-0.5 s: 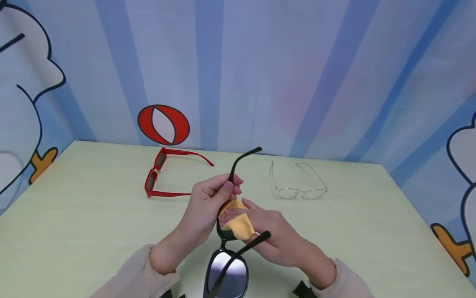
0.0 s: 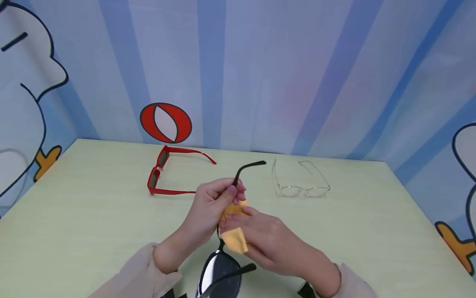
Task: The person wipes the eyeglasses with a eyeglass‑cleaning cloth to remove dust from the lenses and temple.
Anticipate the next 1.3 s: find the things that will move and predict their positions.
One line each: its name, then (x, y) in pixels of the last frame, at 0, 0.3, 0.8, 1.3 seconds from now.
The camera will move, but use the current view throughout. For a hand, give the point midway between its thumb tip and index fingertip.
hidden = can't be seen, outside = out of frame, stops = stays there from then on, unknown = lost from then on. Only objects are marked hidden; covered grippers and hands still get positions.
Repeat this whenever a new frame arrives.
orange cleaning cloth: (234, 232) (234, 229) (237, 230) (246, 221)
left hand: (241, 187) (238, 184) (244, 188) (233, 179)
right hand: (231, 227) (232, 229) (233, 220) (239, 221)

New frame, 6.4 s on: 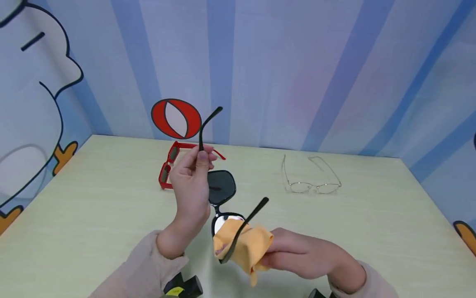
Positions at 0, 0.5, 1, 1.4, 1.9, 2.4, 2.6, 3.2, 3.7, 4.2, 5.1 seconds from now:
black sunglasses: (217, 209) (224, 206) (226, 196) (245, 186) (255, 194) (261, 212) (250, 209) (257, 213) (259, 226) (273, 246) (267, 246)
orange cleaning cloth: (245, 245) (258, 237) (274, 202) (290, 172) (295, 175) (311, 196) (303, 198) (313, 189) (319, 183) (260, 176) (287, 170)
left hand: (211, 148) (211, 149) (200, 145) (212, 154) (220, 158) (226, 167) (221, 164) (227, 168) (235, 173) (256, 179) (251, 182)
right hand: (258, 254) (244, 241) (256, 204) (280, 170) (289, 164) (296, 176) (291, 176) (297, 162) (308, 147) (254, 146) (283, 140)

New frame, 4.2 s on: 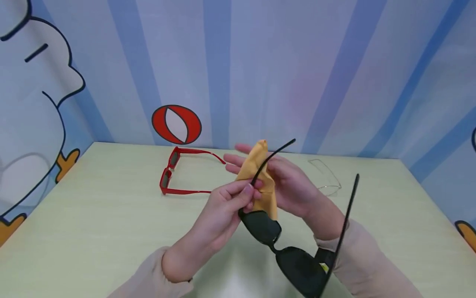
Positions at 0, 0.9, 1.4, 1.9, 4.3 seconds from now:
black sunglasses: (274, 248) (268, 248) (252, 206) (250, 190) (249, 188)
orange cleaning cloth: (259, 178) (286, 172) (316, 174) (329, 183) hidden
left hand: (255, 182) (250, 185) (224, 165) (223, 164) (301, 188)
right hand: (252, 148) (281, 142) (310, 144) (322, 154) unknown

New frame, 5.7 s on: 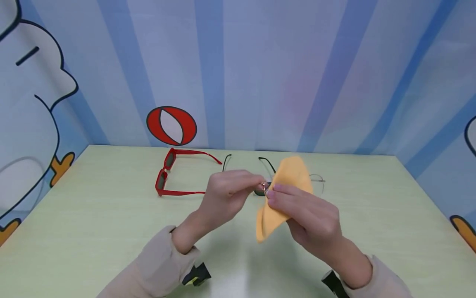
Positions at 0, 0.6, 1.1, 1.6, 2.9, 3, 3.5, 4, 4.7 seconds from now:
orange cleaning cloth: hidden (283, 194) (276, 212) (276, 214) (262, 225) (262, 231) (268, 225) (256, 223) (271, 200)
thin wire-frame eyeglasses: hidden (295, 190) (284, 203) (276, 210) (271, 227) (261, 219) (269, 226) (270, 223) (266, 206)

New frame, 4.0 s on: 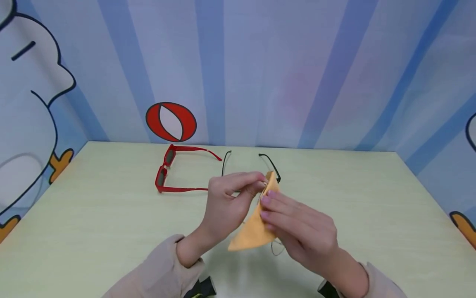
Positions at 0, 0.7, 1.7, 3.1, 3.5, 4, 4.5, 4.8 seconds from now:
orange cleaning cloth: (257, 220) (272, 197) (276, 187) (270, 185) (269, 191) (284, 196) (268, 204) (312, 204)
thin wire-frame eyeglasses: (271, 220) (267, 203) (292, 178) (289, 179) (290, 183) (288, 179) (278, 179) (275, 180)
left hand: (264, 182) (263, 181) (254, 197) (251, 194) (253, 193) (249, 192) (242, 190) (236, 186)
right hand: (263, 217) (270, 199) (263, 207) (263, 201) (264, 206) (278, 200) (263, 217) (321, 188)

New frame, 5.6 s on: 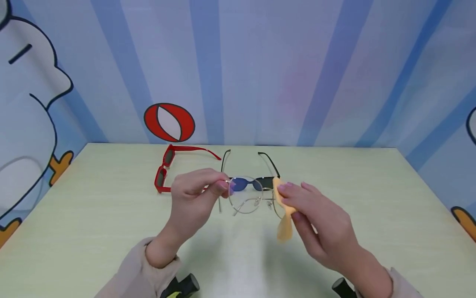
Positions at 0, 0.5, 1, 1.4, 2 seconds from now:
orange cleaning cloth: (284, 209) (279, 210) (264, 220) (265, 220) hidden
thin wire-frame eyeglasses: (267, 194) (257, 191) (249, 196) (248, 195) hidden
left hand: (232, 182) (223, 176) (221, 171) (220, 167) unknown
right hand: (282, 202) (276, 212) (268, 224) (269, 220) unknown

